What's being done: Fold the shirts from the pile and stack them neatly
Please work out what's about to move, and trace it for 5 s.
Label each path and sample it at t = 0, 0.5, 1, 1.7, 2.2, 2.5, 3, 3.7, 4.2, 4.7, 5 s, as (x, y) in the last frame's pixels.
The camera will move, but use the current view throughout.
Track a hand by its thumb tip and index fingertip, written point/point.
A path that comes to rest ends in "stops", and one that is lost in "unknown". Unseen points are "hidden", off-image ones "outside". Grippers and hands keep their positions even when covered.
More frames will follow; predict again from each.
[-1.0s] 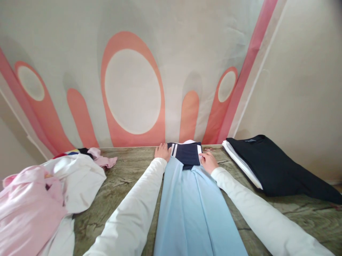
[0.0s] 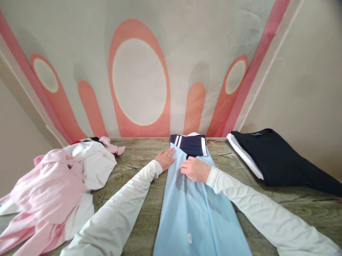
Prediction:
left hand: (175, 159)/(176, 151) (174, 158)/(175, 151) (178, 170)/(182, 162) (178, 179)/(181, 166) (176, 176)/(181, 166) (176, 175)/(181, 166) (184, 191)/(187, 176) (193, 161)/(196, 161) stops
right hand: (185, 174)/(185, 174) (189, 193)/(181, 193) (192, 221)/(181, 219) (185, 222)/(187, 217) (185, 189)/(183, 183) (187, 189)/(188, 188) (202, 169)/(198, 167) (198, 165)/(200, 165) (200, 164)/(200, 169) (205, 188)/(203, 187) (203, 190)/(207, 193)

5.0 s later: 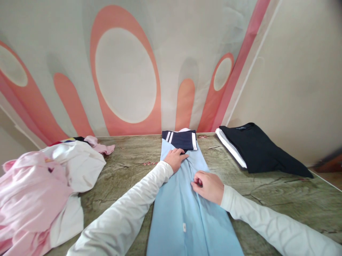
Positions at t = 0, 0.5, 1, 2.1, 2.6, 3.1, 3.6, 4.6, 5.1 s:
light blue shirt with navy sailor collar: (188, 191) (187, 193) (188, 195) (186, 190) (186, 190) (184, 187) (182, 187) (181, 182) (180, 181)
left hand: (183, 159)/(189, 156) (183, 161)/(190, 158) (209, 213)/(209, 214) (174, 175)/(174, 162) (178, 186)/(177, 167) (166, 163)/(166, 153) (165, 161)/(165, 153) (184, 243)/(179, 228) (184, 236)/(181, 233)
right hand: (194, 183)/(198, 185) (199, 188)/(196, 190) (208, 178)/(201, 172) (199, 184)/(193, 169) (188, 171)/(186, 158) (186, 168)/(182, 155) (180, 158)/(177, 149) (203, 207)/(199, 209) (199, 205)/(198, 207)

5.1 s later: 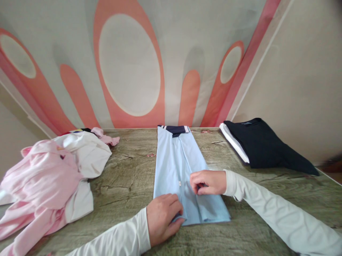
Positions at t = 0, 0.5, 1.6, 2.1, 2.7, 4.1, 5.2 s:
light blue shirt with navy sailor collar: (181, 172) (181, 173) (182, 174) (181, 174) (182, 175) (184, 179) (183, 180)
left hand: (183, 221)/(181, 218) (187, 211)/(184, 208) (186, 157)/(185, 158) (185, 157)/(187, 149) (187, 161)/(188, 151) (204, 199)/(198, 174) (167, 145)/(166, 137)
right hand: (199, 194)/(198, 196) (197, 186)/(194, 183) (197, 169)/(191, 166) (191, 190)/(185, 167) (190, 201)/(183, 175) (189, 163)/(187, 152) (190, 147)/(189, 138)

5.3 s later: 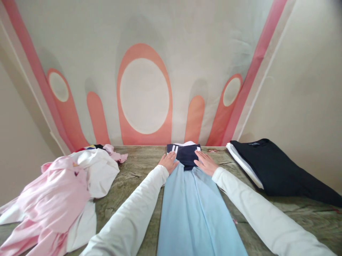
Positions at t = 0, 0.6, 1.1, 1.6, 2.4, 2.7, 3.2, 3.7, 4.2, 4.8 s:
light blue shirt with navy sailor collar: (192, 203) (192, 203) (192, 203) (192, 203) (192, 203) (192, 203) (192, 203) (194, 206) (198, 202) (191, 174)
left hand: (179, 162)/(177, 154) (178, 160)/(176, 153) (176, 159)/(173, 152) (185, 179)/(187, 168) (182, 195)/(182, 180) (172, 210)/(176, 193) outside outside unknown
right hand: (196, 162)/(195, 152) (194, 154)/(195, 149) (197, 152)/(199, 148) (195, 180)/(190, 168) (202, 183)/(197, 172) (215, 196)/(206, 193) outside outside (228, 188)/(224, 196) unknown

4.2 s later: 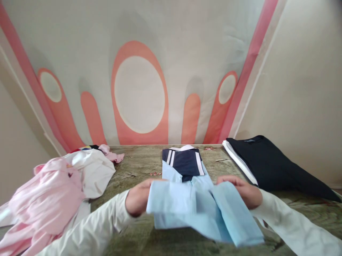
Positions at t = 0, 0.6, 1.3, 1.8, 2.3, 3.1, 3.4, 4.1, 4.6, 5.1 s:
light blue shirt with navy sailor collar: (192, 199) (187, 171) (187, 171) (185, 170) (187, 172) (186, 168) stops

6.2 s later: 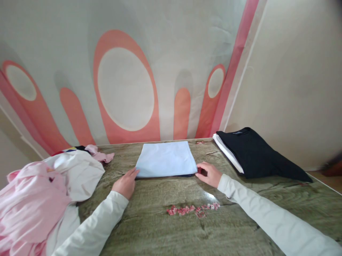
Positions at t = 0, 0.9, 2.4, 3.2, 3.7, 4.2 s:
left hand: (133, 180)/(140, 172) (130, 167)/(133, 161) (126, 167)/(132, 160) (134, 174)/(145, 160) (139, 177)/(150, 164) (146, 184)/(162, 173)
right hand: (198, 174)/(197, 172) (191, 180)/(183, 169) (185, 176)/(187, 179) (197, 168)/(199, 172) (199, 165)/(201, 168) (192, 172)/(188, 160)

